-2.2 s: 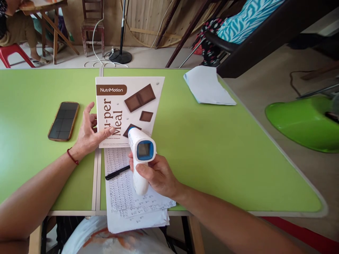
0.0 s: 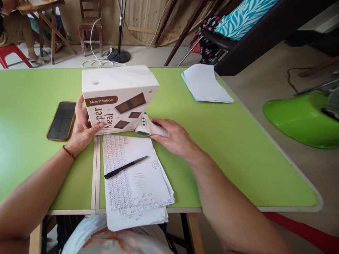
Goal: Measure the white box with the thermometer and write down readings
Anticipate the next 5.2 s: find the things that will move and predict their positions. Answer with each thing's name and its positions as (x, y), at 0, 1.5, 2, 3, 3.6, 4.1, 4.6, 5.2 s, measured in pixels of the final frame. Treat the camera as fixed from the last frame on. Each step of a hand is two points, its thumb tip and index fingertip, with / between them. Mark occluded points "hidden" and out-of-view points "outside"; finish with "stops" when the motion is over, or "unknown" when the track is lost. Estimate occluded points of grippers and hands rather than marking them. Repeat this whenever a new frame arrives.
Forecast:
black pen: (126, 167) (163, 152) (159, 151) (159, 150) (161, 150) stops
left hand: (106, 125)/(86, 93) (114, 142)/(98, 107) (114, 141)/(98, 105) (114, 142)/(99, 105) (113, 141)/(98, 106) (113, 141)/(99, 106) (112, 141)/(100, 110) (112, 141)/(99, 111)
right hand: (150, 134)/(149, 123) (134, 147)/(137, 150) (133, 146)/(136, 151) (133, 147)/(137, 151) (135, 146)/(138, 150) stops

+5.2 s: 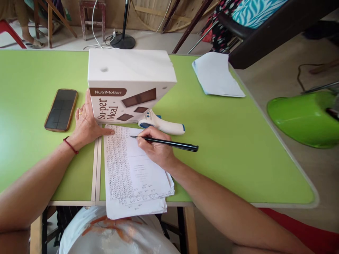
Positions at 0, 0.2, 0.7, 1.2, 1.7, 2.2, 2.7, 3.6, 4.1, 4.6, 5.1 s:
white NutriMotion Super Meal box: (128, 86) (128, 86) (128, 86) (126, 87) (125, 87) (128, 92) (129, 99) stops
white and blue infrared thermometer: (159, 123) (159, 123) (159, 123) (159, 123) (153, 121) (197, 102) (148, 147) (144, 144) stops
black pen: (165, 143) (164, 142) (169, 144) (128, 155) (122, 161) stops
left hand: (113, 133)/(100, 100) (113, 133)/(100, 98) (113, 134)/(100, 98) (116, 126)/(94, 88) (111, 117)/(83, 78) (112, 117)/(91, 86) (114, 119)/(97, 89) (115, 120)/(97, 87) (114, 121)/(96, 89) (114, 121)/(95, 89) (111, 122)/(94, 90)
right hand: (138, 138)/(141, 143) (139, 138)/(142, 144) (141, 138)/(143, 142) (146, 143)/(141, 149) (159, 129)/(152, 114) (163, 122)/(168, 118) (134, 160)/(141, 157) (129, 157)/(139, 157) stops

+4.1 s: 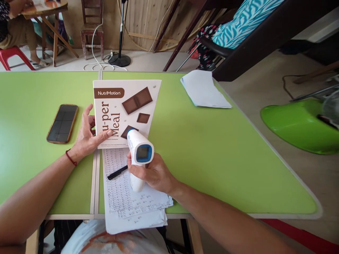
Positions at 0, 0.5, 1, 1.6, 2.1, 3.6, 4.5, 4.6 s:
white NutriMotion Super Meal box: (126, 114) (125, 113) (125, 113) (117, 103) (123, 105) (125, 104) stops
white and blue infrared thermometer: (140, 155) (140, 154) (140, 154) (150, 131) (151, 132) (157, 137) stops
black pen: (119, 172) (119, 172) (119, 172) (119, 172) (119, 172) (155, 155) stops
left hand: (112, 133)/(96, 104) (112, 133)/(95, 104) (110, 134)/(94, 105) (107, 129)/(87, 97) (111, 133)/(89, 99) (116, 149)/(102, 111) (114, 146)/(102, 111) (114, 146)/(102, 111)
right hand: (127, 167)/(138, 167) (126, 167)/(136, 166) (128, 167)/(137, 165) (149, 141)/(148, 128) (152, 139)/(149, 127) (132, 150)/(137, 154) (135, 149)/(139, 154) (135, 150)/(139, 154)

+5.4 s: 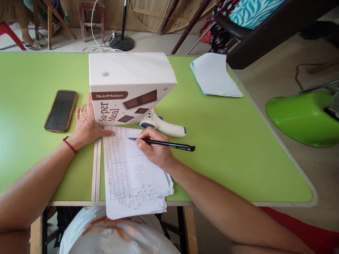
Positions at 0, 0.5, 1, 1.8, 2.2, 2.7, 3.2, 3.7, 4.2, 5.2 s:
white NutriMotion Super Meal box: (129, 89) (129, 89) (129, 89) (129, 89) (129, 89) (129, 89) (129, 89) (126, 89) (131, 98) (129, 103)
white and blue infrared thermometer: (160, 126) (160, 126) (160, 126) (160, 126) (160, 126) (160, 126) (160, 126) (153, 122) (194, 131) (141, 153)
black pen: (162, 143) (162, 144) (162, 143) (163, 143) (166, 144) (146, 164) (126, 153) (115, 155) stops
left hand: (115, 135)/(101, 98) (115, 136)/(101, 99) (115, 136)/(101, 98) (115, 136)/(102, 100) (115, 136)/(102, 103) (115, 136)/(101, 99) (115, 131)/(99, 94) (111, 121)/(86, 81) (113, 125)/(94, 89) (113, 127)/(99, 90)
right hand: (137, 140)/(142, 144) (137, 141)/(142, 144) (137, 139)/(142, 143) (138, 139)/(143, 143) (140, 138)/(145, 143) (147, 140)/(138, 144) (141, 148)/(138, 148) (156, 128)/(157, 113) (160, 150)/(165, 144) (130, 167)/(132, 162)

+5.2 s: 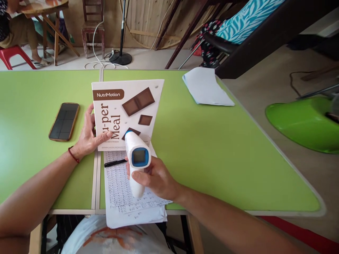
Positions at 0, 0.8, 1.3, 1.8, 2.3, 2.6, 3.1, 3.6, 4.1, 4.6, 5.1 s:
white NutriMotion Super Meal box: (127, 115) (128, 115) (128, 116) (128, 117) (128, 117) (127, 117) (109, 95) (121, 104) (123, 104) (127, 103) (127, 102)
white and blue infrared thermometer: (138, 160) (138, 161) (136, 163) (136, 163) (136, 162) (136, 162) (162, 119) (151, 132) (152, 132) (158, 133) (158, 133)
black pen: (116, 163) (116, 163) (116, 163) (116, 163) (116, 163) (116, 163) (116, 163) (116, 163) (116, 163) (142, 139) (158, 154)
left hand: (113, 136)/(100, 103) (114, 136)/(100, 101) (113, 137)/(100, 103) (114, 138)/(102, 105) (116, 139)/(108, 119) (115, 138)/(108, 120) (104, 123)/(93, 106) (108, 128)/(101, 108) (111, 130)/(104, 106) (114, 134)/(102, 107) (117, 137)/(107, 114)
right hand: (129, 174)/(132, 169) (129, 174)/(131, 171) (127, 178)/(128, 170) (126, 179)/(128, 170) (126, 178)/(129, 170) (126, 178)/(128, 170) (154, 134)/(156, 120) (149, 137)/(147, 126) (154, 135)/(149, 124) (141, 151)/(142, 152) (135, 149)/(139, 152)

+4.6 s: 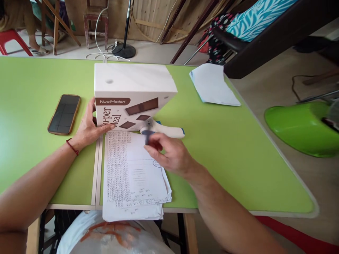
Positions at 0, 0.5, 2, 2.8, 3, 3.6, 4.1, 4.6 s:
black pen: (147, 135) (163, 152) (160, 151) (162, 151) (162, 151) (163, 150) (164, 150) (173, 155)
left hand: (115, 129)/(104, 100) (119, 132)/(109, 108) (120, 130)/(111, 109) stops

